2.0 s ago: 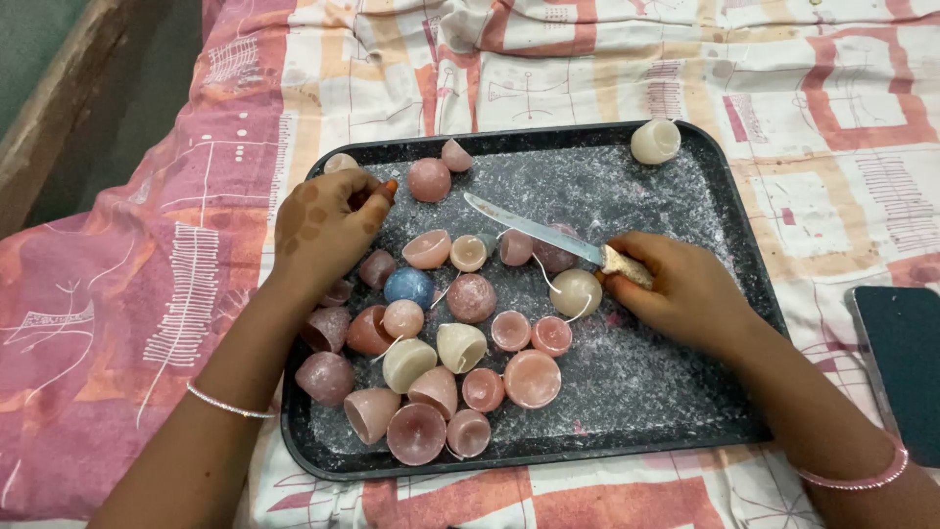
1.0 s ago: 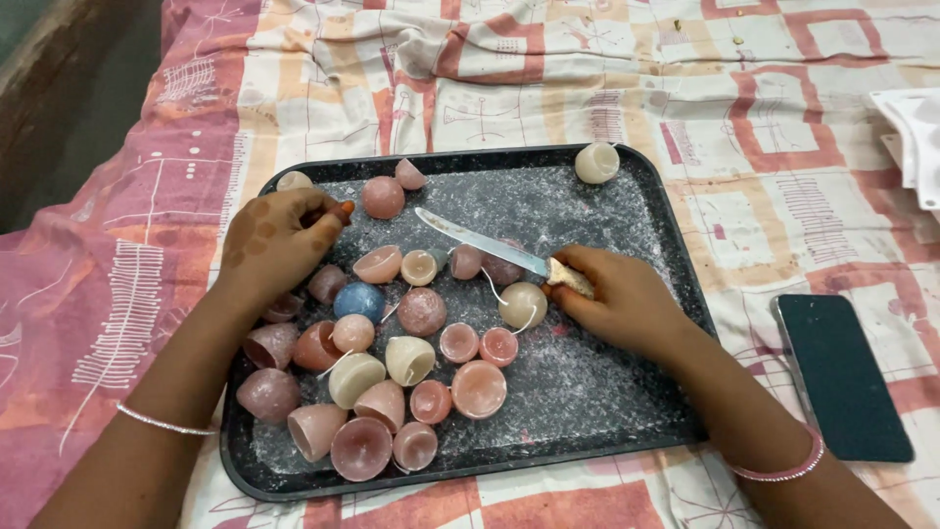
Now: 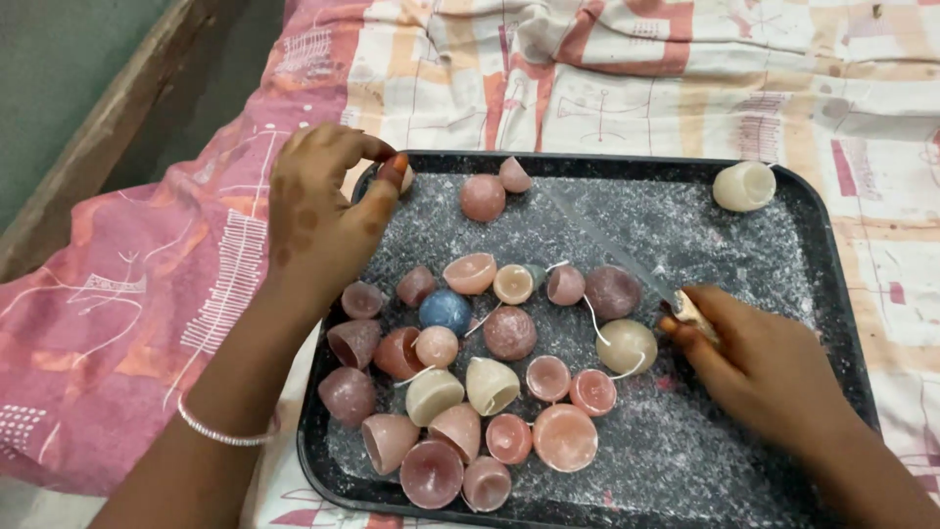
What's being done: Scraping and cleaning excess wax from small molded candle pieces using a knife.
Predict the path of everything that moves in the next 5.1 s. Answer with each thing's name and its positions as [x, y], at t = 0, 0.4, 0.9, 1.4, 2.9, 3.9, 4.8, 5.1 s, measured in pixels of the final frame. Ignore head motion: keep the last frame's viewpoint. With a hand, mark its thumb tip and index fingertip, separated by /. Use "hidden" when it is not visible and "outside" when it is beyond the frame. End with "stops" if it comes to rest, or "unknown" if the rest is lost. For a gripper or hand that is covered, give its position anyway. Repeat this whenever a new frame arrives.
knife with pale handle: [639, 272] [674, 231] [690, 224] [740, 225] [692, 223] [650, 278] [641, 307] [642, 312]
small off-white wax ball: [401, 176] [386, 170] [399, 171] [696, 477] [631, 305] [639, 313] [633, 323] [633, 323]
left hand: [398, 165]/[383, 162] [382, 175]/[373, 148] [407, 190]/[382, 164] [690, 528]/[688, 450] [636, 336]/[621, 290] [617, 345]/[604, 314] [680, 210]/[655, 159] [683, 234]/[643, 169]
right hand: [669, 327]/[683, 301] [695, 304]/[682, 287] [700, 292]/[693, 278] [740, 256]/[695, 267] [696, 293]/[701, 289] [680, 329]/[702, 320] [669, 348]/[680, 337] [668, 347]/[686, 347]

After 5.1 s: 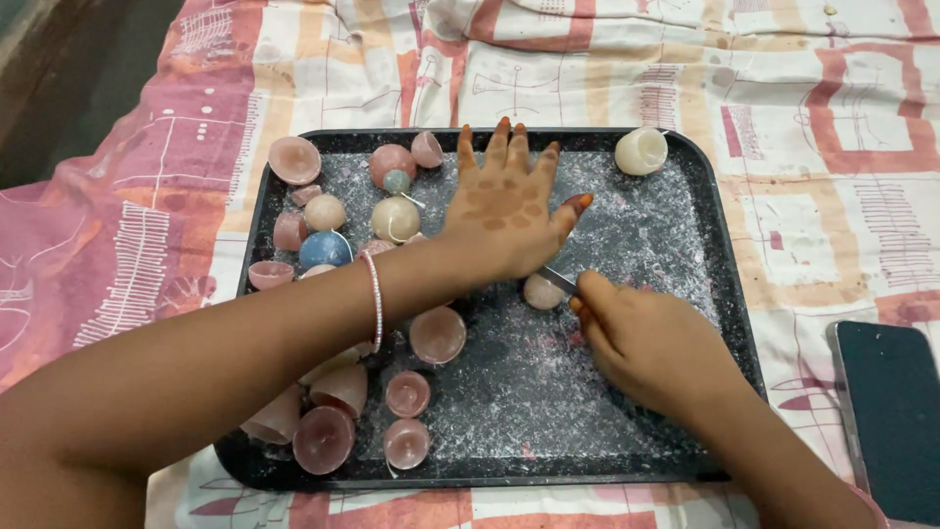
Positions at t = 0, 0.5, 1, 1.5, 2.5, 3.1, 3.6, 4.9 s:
knife with pale handle: [555, 278] [560, 285] [559, 277] [557, 269] [535, 193] [548, 191] [538, 214] [526, 194]
small off-white wax ball: [542, 289] [542, 289] [542, 289] [542, 289] [524, 250] [523, 237] [530, 253] [531, 237]
left hand: [586, 200]/[549, 142] [567, 214]/[554, 141] [559, 206]/[552, 147] [559, 194]/[542, 143] [531, 253]/[541, 233] [531, 248]/[544, 212] [553, 267]/[533, 215] [560, 240]/[536, 197]
right hand: [578, 309]/[596, 308] [580, 322]/[593, 306] [580, 313]/[594, 296] [571, 292]/[589, 295] [560, 239]/[549, 240] [550, 249]/[561, 235] [538, 284]/[585, 266] [541, 272]/[558, 264]

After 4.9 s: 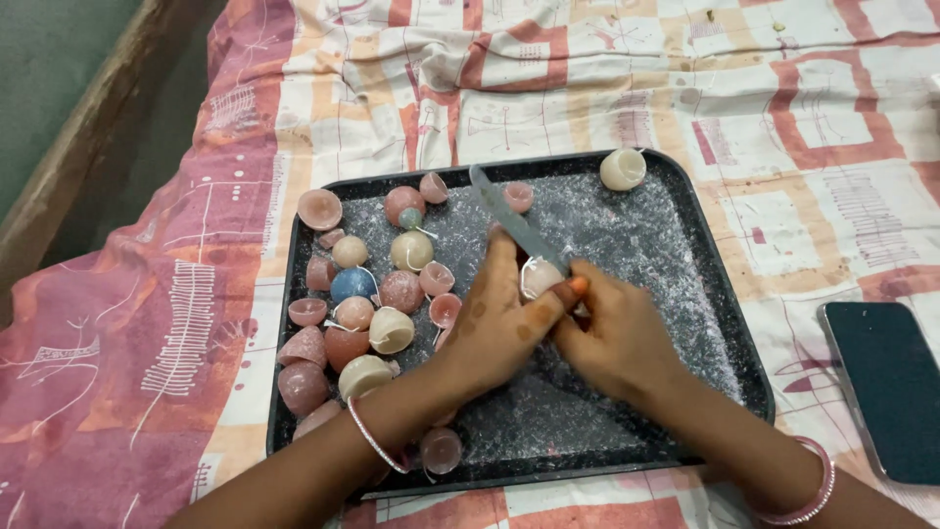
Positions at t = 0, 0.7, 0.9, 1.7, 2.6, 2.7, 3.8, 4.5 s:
knife with pale handle: [532, 238] [468, 204] [466, 201] [478, 196] [576, 351] [575, 352] [571, 199] [608, 173]
small off-white wax ball: [540, 278] [530, 283] [530, 282] hidden hidden hidden [582, 268] [560, 234]
left hand: [567, 278]/[541, 241] [486, 197]/[509, 248] [474, 205]/[508, 252] [488, 206]/[520, 244] [490, 203]/[517, 247] [487, 203]/[517, 246] [565, 228]/[586, 257] [589, 251]/[555, 215]
right hand: [553, 308]/[568, 298] [533, 296]/[546, 301] [535, 297]/[529, 306] [544, 290]/[536, 331] [550, 276]/[554, 333] [551, 273]/[557, 332] [613, 228]/[601, 276] [641, 208]/[633, 212]

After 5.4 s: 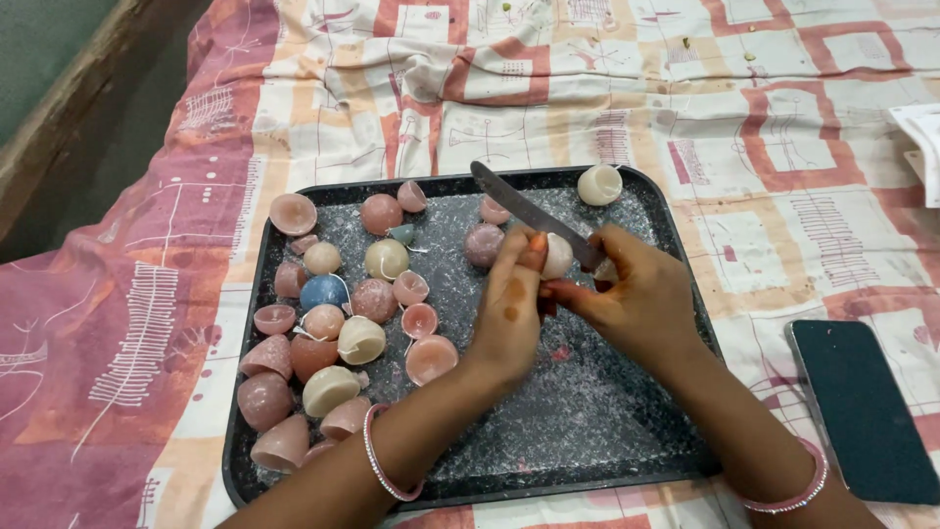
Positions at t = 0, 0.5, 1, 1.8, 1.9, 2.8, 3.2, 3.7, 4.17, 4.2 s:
knife with pale handle: [551, 223] [556, 221] [547, 229] [538, 224] [527, 234] [515, 239] stops
small off-white wax ball: [555, 256] [556, 259] [555, 262] [552, 263] [542, 269] [544, 287] hidden hidden hidden hidden
left hand: [524, 243]/[548, 232] [585, 265]/[564, 233] [580, 264]/[563, 231] [582, 267]/[572, 255] [582, 259]/[557, 217] [553, 258]/[547, 227] [570, 261]/[578, 225] [562, 258]/[564, 229] stops
right hand: [543, 290]/[594, 267] [566, 282]/[596, 275] [565, 280]/[605, 281] [559, 294]/[583, 275] [549, 310]/[571, 290] [531, 302]/[560, 287] [539, 312]/[562, 295] [532, 303]/[555, 286] [540, 306]/[564, 287] [541, 308]/[563, 287]

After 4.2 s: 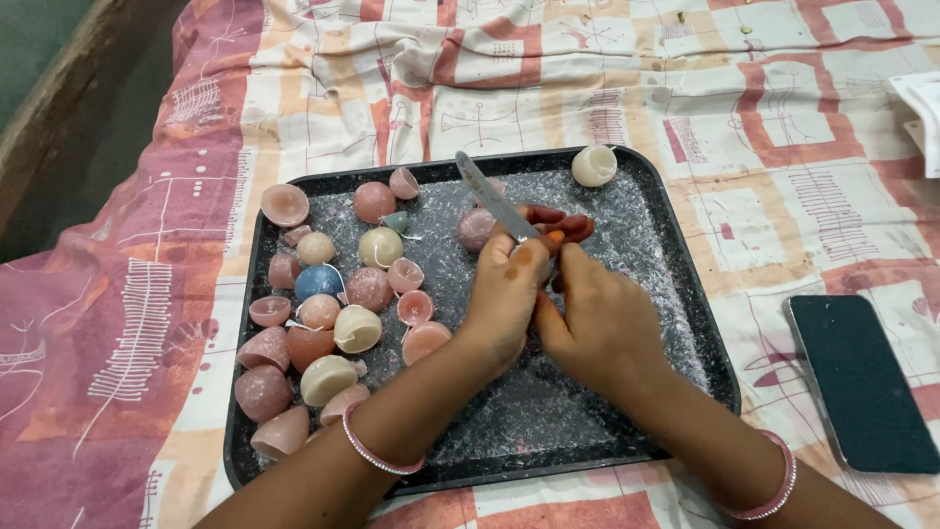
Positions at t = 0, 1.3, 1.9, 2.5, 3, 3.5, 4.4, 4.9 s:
knife with pale handle: [511, 219] [529, 206] [542, 216] [536, 200] [532, 218] [531, 213] [547, 199] [552, 192]
small off-white wax ball: hidden [559, 257] [550, 250] [533, 245] [536, 251] [543, 258] [557, 235] [558, 237]
left hand: [552, 239]/[561, 219] [552, 227]/[559, 223] [581, 256]/[566, 233] [559, 241]/[555, 224] [574, 240]/[573, 242] [581, 255]/[571, 256] [552, 223]/[560, 229] [544, 225]/[556, 215]
right hand: [536, 294]/[559, 272] [550, 276]/[585, 236] [563, 276]/[593, 254] [558, 273]/[590, 266] [553, 281]/[584, 257] [559, 286]/[579, 254] [553, 262]/[601, 262] [554, 263]/[551, 272]

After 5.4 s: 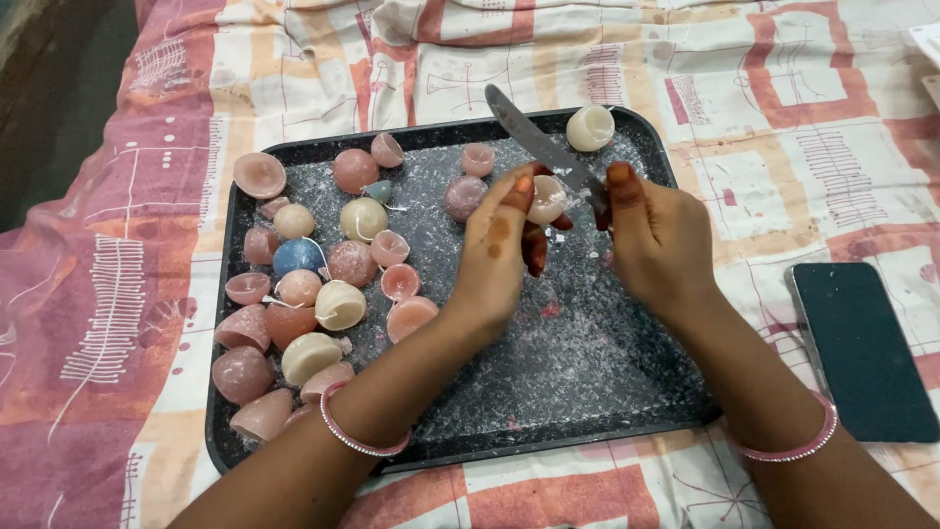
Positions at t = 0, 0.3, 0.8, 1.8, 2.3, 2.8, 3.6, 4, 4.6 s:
knife with pale handle: [561, 160] [587, 161] [557, 171] [532, 177] [531, 174] [528, 186] [517, 177] [558, 170] [580, 155]
small off-white wax ball: [545, 198] [536, 194] [544, 204] [552, 230] [546, 222] [551, 225] [540, 218] [525, 216] [520, 208]
left hand: [519, 183]/[552, 167] [511, 175]/[547, 165] [517, 179]/[539, 195] [534, 208]/[559, 233] [522, 197]/[551, 207] [520, 203]/[542, 229] [504, 194]/[528, 193] [502, 194]/[529, 197] [488, 178]/[537, 200]
right hand: [614, 170]/[602, 227] [576, 190]/[609, 225] [546, 229]/[591, 235] [538, 249]/[591, 244] [535, 237]/[581, 247] [540, 242]/[574, 245] [554, 220]/[536, 244] [547, 219]/[614, 230] [608, 175]/[622, 197]

